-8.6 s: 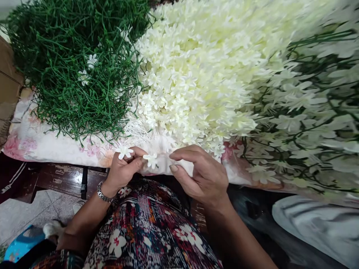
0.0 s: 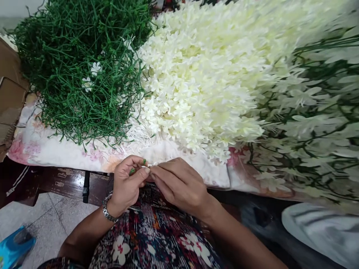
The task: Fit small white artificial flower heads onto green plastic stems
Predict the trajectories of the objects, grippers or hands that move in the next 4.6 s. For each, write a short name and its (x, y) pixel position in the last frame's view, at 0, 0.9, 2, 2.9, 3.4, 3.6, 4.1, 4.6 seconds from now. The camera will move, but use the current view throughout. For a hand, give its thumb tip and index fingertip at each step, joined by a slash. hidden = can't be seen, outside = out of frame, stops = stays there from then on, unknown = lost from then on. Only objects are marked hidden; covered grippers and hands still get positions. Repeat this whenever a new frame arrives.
forked green plastic stem: (137, 167) (129, 164) (141, 170) (150, 192) (141, 183) (146, 182) (147, 180) (148, 184)
small white flower head: (151, 164) (140, 163) (152, 168) (156, 172) (160, 175) (160, 174) (162, 173) (171, 177)
left hand: (150, 167)/(145, 166) (139, 163)/(135, 161) (149, 168)/(146, 165) (150, 180)/(156, 174) (150, 181)/(151, 168) (154, 175)/(157, 175) (158, 174)/(161, 173) (158, 176)/(165, 174)
right hand: (157, 177)/(151, 169) (169, 155)/(164, 154) (162, 172)/(157, 169) (161, 175)/(160, 174) (163, 177)/(162, 176) (163, 177)/(163, 176) (166, 175)/(164, 175) (177, 180)/(175, 179)

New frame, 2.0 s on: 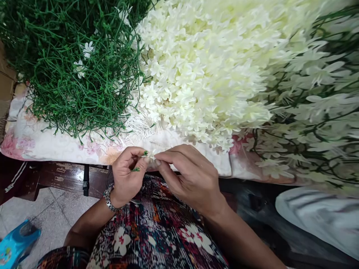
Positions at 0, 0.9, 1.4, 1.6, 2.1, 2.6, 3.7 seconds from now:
forked green plastic stem: (140, 161) (150, 183) (141, 175) (145, 173) (146, 171) (148, 175) (160, 175)
small white flower head: (152, 158) (156, 163) (160, 165) (160, 165) (162, 164) (172, 167) (165, 161)
left hand: (148, 158)/(146, 156) (149, 171)/(156, 164) (150, 172)/(151, 159) (154, 166)/(157, 165) (158, 165)/(161, 164) (158, 167)/(165, 164) (156, 163)/(163, 167)
right hand: (162, 162)/(157, 160) (161, 166)/(160, 164) (163, 167)/(163, 166) (164, 167)/(163, 166) (166, 166)/(165, 165) (178, 170)/(176, 169) (171, 165)/(168, 166)

